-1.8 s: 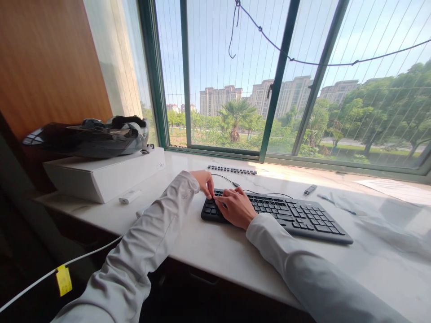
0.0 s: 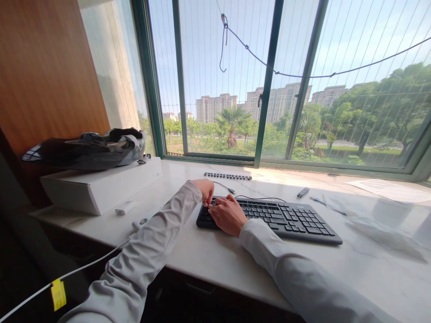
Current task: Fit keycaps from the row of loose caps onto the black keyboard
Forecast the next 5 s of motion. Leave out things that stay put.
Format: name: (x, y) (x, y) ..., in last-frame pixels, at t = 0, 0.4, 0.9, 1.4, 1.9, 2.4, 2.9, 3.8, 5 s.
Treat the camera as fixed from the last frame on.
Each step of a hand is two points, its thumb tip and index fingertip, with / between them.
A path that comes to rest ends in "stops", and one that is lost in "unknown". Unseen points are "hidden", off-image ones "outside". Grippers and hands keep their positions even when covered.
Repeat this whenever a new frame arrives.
left hand: (205, 207)/(210, 204) (206, 207)/(209, 204) (205, 208)/(208, 202) (206, 205)/(207, 202) (205, 205)/(206, 202) (205, 205)/(206, 202) (204, 204)/(205, 202) (204, 182)/(201, 181) unknown
right hand: (210, 209)/(211, 212) (210, 209)/(210, 210) (210, 207)/(212, 210) (209, 208)/(209, 206) (209, 208)/(209, 205) (210, 208)/(209, 205) (211, 208)/(211, 207) (210, 210)/(212, 207) (217, 205)/(222, 206)

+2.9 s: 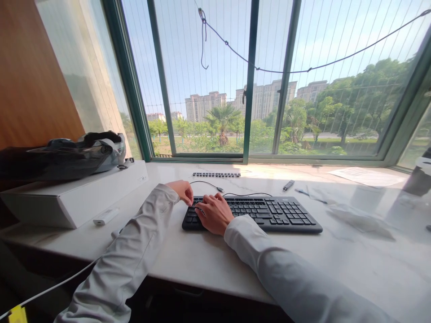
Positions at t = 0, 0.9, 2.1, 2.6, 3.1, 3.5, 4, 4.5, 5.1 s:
black keycap: hidden hidden hidden hidden hidden (201, 161) (219, 179) (219, 186) (204, 194)
left hand: (191, 206)/(192, 204) (191, 183)/(188, 183) unknown
right hand: (196, 209)/(196, 209) (194, 212)/(197, 208) (202, 206)/(208, 206) (202, 205)/(208, 207) (202, 206)/(209, 207) (209, 198)/(213, 203) (226, 185)/(227, 183) (221, 188)/(222, 183) (217, 192)/(217, 191)

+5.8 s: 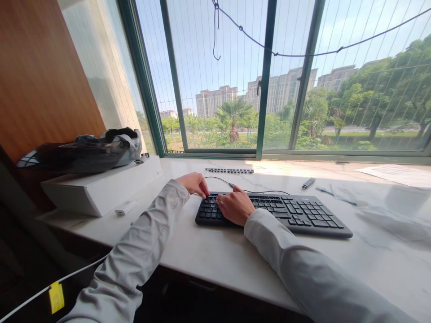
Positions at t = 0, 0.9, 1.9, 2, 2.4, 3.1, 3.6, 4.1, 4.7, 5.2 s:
left hand: (206, 199)/(209, 195) (205, 200)/(207, 195) (209, 201)/(206, 196) (208, 200)/(206, 195) (206, 200)/(206, 195) (207, 200)/(206, 196) (207, 202)/(205, 197) (206, 188)/(204, 186) (208, 185)/(207, 185) (209, 186)/(204, 185)
right hand: (217, 199)/(222, 204) (208, 208)/(208, 199) (209, 204)/(209, 201) (209, 204)/(209, 200) (209, 204)/(209, 200) (209, 204)/(209, 201) (209, 204)/(209, 202) (208, 205)/(207, 198) (210, 202)/(214, 204) (215, 200)/(222, 203)

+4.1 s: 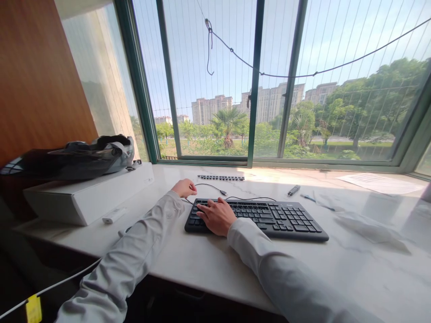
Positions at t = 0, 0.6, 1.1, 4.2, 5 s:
left hand: (197, 195)/(195, 193) (199, 192)/(198, 192) (200, 193)/(196, 192) (208, 171)/(203, 174) (214, 200)/(211, 198)
right hand: (198, 212)/(197, 205) (199, 209)/(204, 210) (205, 206)/(212, 210) (211, 205)/(217, 210) (211, 206)/(218, 209)

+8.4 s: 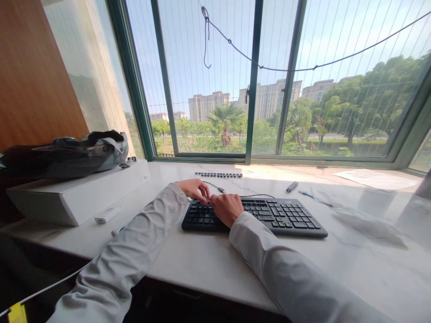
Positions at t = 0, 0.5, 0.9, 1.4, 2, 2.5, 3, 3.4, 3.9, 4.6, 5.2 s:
black keycap: (208, 200) (208, 200) (208, 200) (203, 200) (200, 204) stops
left hand: (207, 205)/(209, 199) (207, 205)/(207, 199) (206, 206)/(207, 200) (202, 204)/(205, 197) (198, 205)/(201, 200) (198, 204)/(201, 200) (199, 204)/(201, 200) (199, 204)/(201, 200) (199, 203)/(201, 200) (199, 205)/(197, 196) (199, 201)/(197, 194)
right hand: (211, 201)/(215, 203) (210, 201)/(212, 202) (211, 201)/(212, 203) (209, 201)/(213, 203) (203, 205)/(209, 204) (204, 206)/(210, 206) (204, 206)/(209, 208) (203, 208)/(202, 204) (203, 209)/(202, 204) (201, 209)/(202, 205) (202, 207)/(207, 210)

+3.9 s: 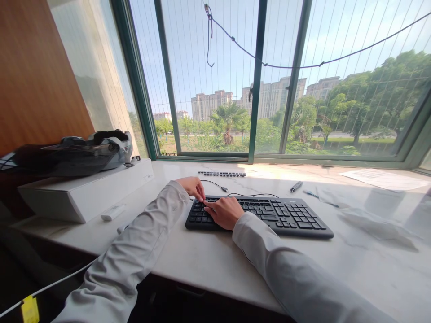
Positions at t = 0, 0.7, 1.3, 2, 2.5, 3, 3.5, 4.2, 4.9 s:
black keycap: hidden hidden hidden hidden (209, 172) (209, 172) (211, 178) (214, 188) (219, 192)
left hand: (203, 202)/(204, 199) (202, 204)/(200, 195) (203, 200)/(201, 193) (196, 185)/(195, 183) (203, 177)/(198, 178) unknown
right hand: (206, 207)/(205, 203) (204, 207)/(205, 204) (206, 206)/(210, 209) (203, 206)/(204, 202) (203, 206)/(208, 201) (203, 209)/(212, 208) (203, 207)/(212, 207) (217, 197)/(221, 201) (220, 194)/(223, 196)

